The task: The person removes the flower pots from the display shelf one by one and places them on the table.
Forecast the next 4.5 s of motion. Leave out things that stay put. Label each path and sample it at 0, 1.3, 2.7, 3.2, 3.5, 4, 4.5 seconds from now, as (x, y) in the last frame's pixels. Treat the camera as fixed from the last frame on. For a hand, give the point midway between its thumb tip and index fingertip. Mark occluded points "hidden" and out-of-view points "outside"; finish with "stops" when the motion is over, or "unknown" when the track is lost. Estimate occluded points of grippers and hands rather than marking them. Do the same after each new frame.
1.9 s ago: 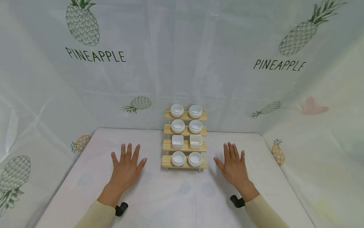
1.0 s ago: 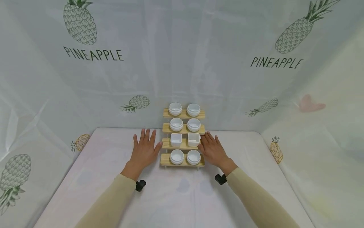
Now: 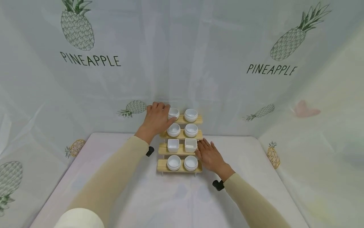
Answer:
round white flower pot: (173, 114) (172, 112) (150, 144) (143, 157) (145, 164) (147, 165) (149, 159)
left hand: (172, 113) (171, 113) (150, 146) (143, 160) (144, 166) (146, 167) (148, 161)

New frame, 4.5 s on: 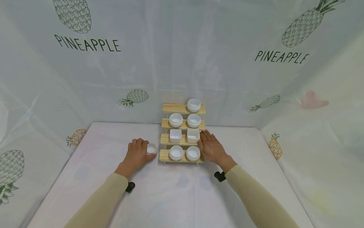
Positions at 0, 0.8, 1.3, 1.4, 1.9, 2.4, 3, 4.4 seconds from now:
left hand: (150, 151) (148, 152) (149, 157) (149, 157) (148, 157) (150, 148) (172, 114) (196, 105)

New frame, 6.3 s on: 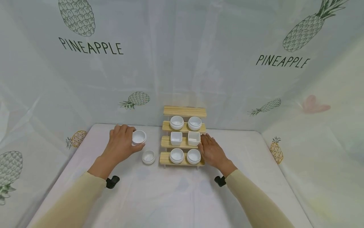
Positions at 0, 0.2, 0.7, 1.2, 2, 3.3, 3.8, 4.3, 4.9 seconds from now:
round white flower pot: (138, 137) (133, 145) (132, 155) (134, 157) stops
left hand: (137, 140) (131, 147) (129, 157) (132, 159) (133, 159) (138, 147) (162, 128) (175, 124) (177, 124)

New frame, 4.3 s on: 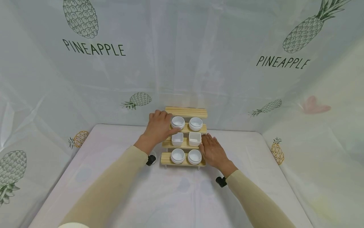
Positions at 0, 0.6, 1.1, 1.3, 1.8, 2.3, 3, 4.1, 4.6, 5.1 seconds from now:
round white flower pot: (178, 123) (178, 123) (178, 123) (179, 123) (178, 122) (171, 123) (140, 131) (122, 157) stops
left hand: (176, 125) (178, 125) (177, 126) (178, 126) (177, 125) (170, 125) (138, 134) (118, 160) stops

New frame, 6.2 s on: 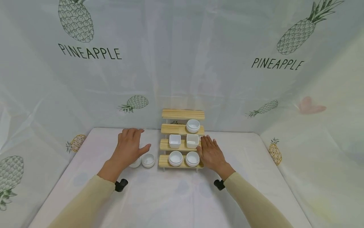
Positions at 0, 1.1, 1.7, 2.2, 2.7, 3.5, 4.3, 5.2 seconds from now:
round white flower pot: (193, 126) (193, 126) (195, 126) (195, 127) (188, 127) (146, 134) (109, 149) (103, 160)
left hand: (145, 140) (186, 128) (195, 128) (195, 128) (188, 128) (144, 135) (106, 150) (99, 164)

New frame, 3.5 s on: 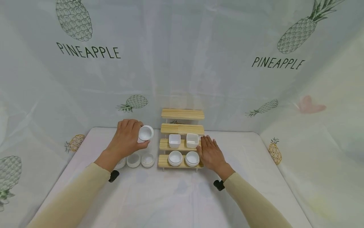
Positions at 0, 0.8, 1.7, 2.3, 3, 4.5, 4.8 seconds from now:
round white flower pot: (146, 134) (108, 149) (103, 160) stops
left hand: (143, 135) (105, 150) (98, 164) (100, 165) (101, 164) (172, 142) (174, 144)

